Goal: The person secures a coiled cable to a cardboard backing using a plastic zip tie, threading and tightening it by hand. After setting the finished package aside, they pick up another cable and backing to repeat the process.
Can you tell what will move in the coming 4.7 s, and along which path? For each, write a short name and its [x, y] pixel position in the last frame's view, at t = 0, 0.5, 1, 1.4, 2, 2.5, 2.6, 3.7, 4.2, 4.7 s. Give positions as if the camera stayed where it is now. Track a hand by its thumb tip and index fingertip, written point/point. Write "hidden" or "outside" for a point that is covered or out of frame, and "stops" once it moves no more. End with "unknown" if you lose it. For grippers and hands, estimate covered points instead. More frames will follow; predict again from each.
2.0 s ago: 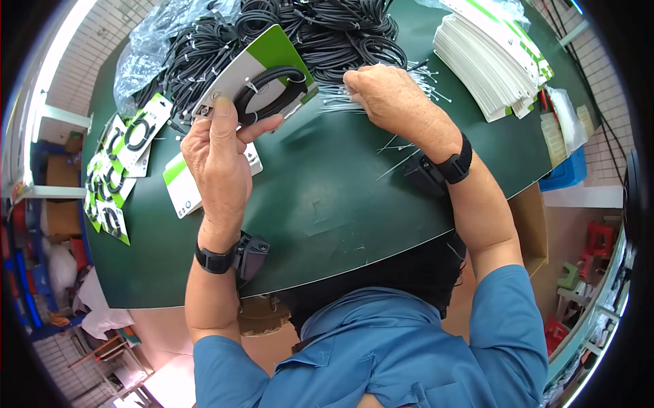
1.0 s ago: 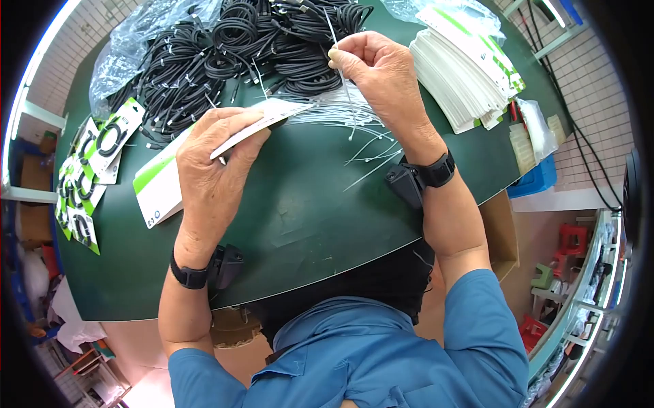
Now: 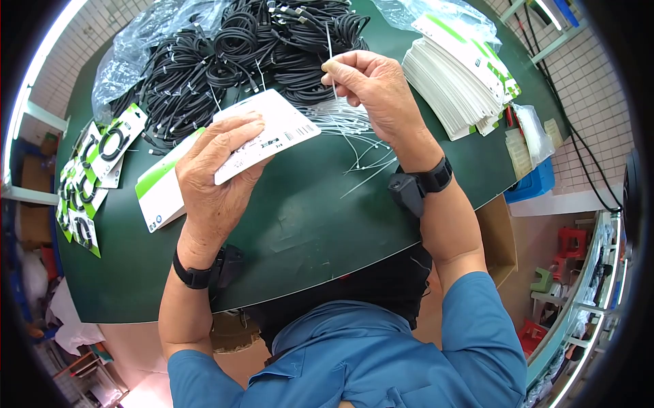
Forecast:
green and white backing card with coiled black cable: [261, 131] [266, 132] [247, 125] [234, 126] [232, 126] [231, 128] [232, 128] [277, 168] [256, 164] [265, 160]
white zip tie: [332, 65] [322, 81] [309, 89] [323, 148] [319, 149] [315, 149] [310, 152] [298, 113] [246, 128] [268, 119]
left hand: [270, 151]/[262, 124] [277, 160]/[273, 132] [266, 154]/[247, 137] [266, 156]/[238, 148] [263, 158]/[234, 155] [265, 159]/[234, 157] [265, 158]/[234, 157] [262, 163]/[262, 148] [216, 124]/[239, 117] [257, 146]/[257, 125]
right hand: [326, 66]/[323, 67] [321, 71]/[314, 71] [305, 98]/[295, 81] [288, 156]/[281, 142] [284, 161]/[278, 144] [285, 157]/[277, 144] [283, 159]/[272, 145] [304, 118]/[288, 99] [276, 156]/[255, 159] [281, 147]/[266, 147]

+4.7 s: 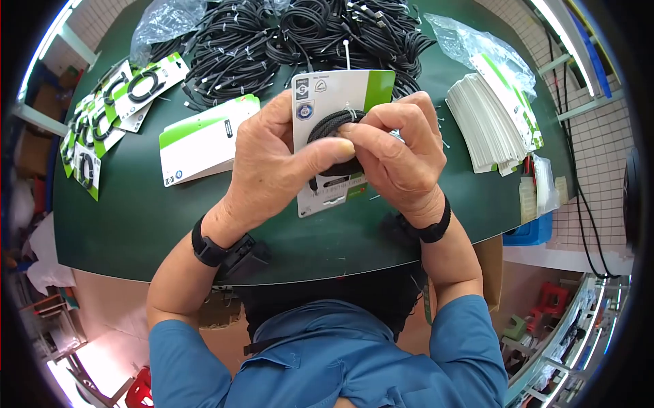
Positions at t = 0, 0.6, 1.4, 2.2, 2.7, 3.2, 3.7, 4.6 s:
green and white backing card with coiled black cable: [337, 141] [322, 118] [327, 123] [341, 142] [344, 150] [344, 144] [340, 141] hidden
white zip tie: [348, 104] [335, 135] hidden [370, 130] [377, 115] [358, 145] stops
left hand: [337, 126]/[337, 106] [306, 107]/[309, 80] [310, 110]/[314, 86] [327, 123]/[331, 95] [336, 134]/[340, 105] [335, 130]/[339, 102] [333, 129]/[337, 104] unknown
right hand: [348, 135]/[345, 129] [336, 161]/[347, 159] unknown

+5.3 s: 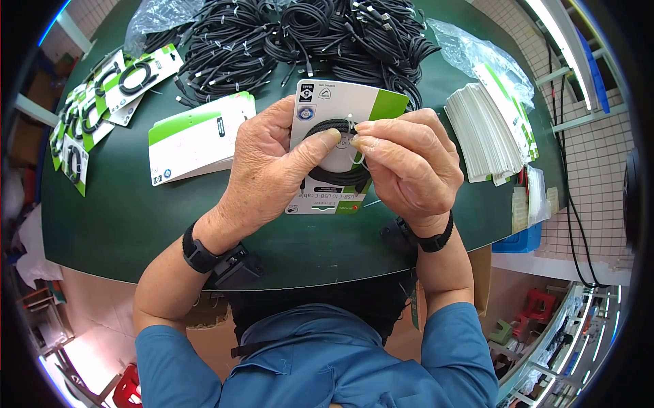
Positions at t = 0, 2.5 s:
right hand: [361, 143]/[363, 137] [400, 171]/[405, 163]

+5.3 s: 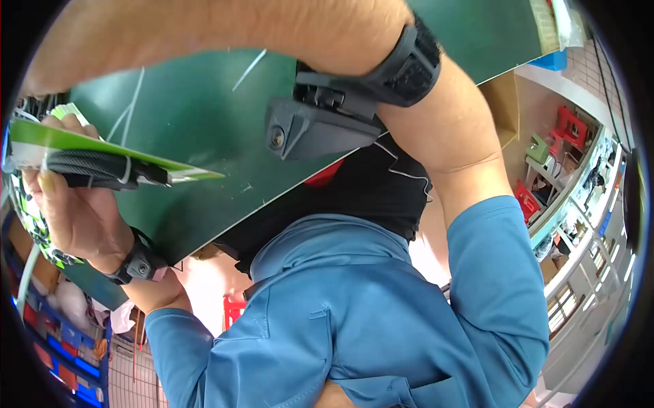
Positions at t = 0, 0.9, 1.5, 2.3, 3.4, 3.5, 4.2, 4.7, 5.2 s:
green and white backing card with coiled black cable: [107, 163] [85, 111] [118, 194] [52, 207] [55, 291] [54, 286] [44, 233] [49, 210] [37, 200]
white zip tie: [47, 161] hidden hidden [42, 210] hidden hidden [17, 221] [19, 201] hidden
red plastic stool: [324, 175] [324, 175] [288, 172] hidden [207, 280] [207, 280] hidden hidden hidden
left hand: [45, 184]/[37, 136] [20, 175]/[22, 157] [24, 223]/[25, 165] [50, 246]/[32, 184] unknown
right hand: [122, 3]/outside [326, 242]/[335, 237] [283, 179]/[291, 174] [222, 123]/[228, 118] [289, 279]/[272, 271] [275, 343]/[258, 336] [26, 230]/[28, 198] [26, 207]/[31, 184] [17, 194]/[19, 172]

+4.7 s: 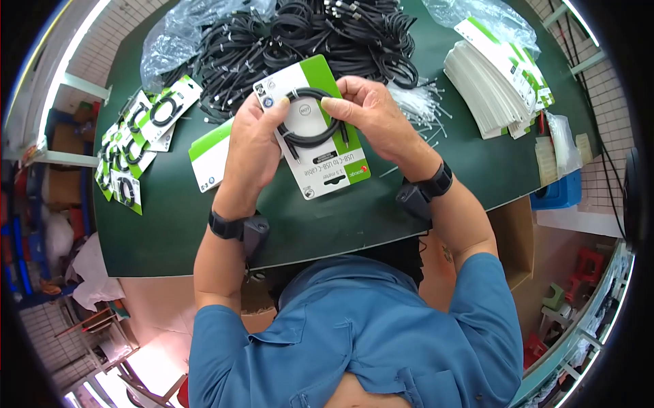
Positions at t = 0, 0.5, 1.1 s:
green and white backing card with coiled black cable: [313, 128] [314, 113] [167, 107]
left hand: [286, 97]/[290, 84] [302, 138]/[298, 118] [176, 144]/[173, 144]
right hand: [323, 105]/[318, 103] [331, 93]/[328, 89] [326, 100]/[320, 96]

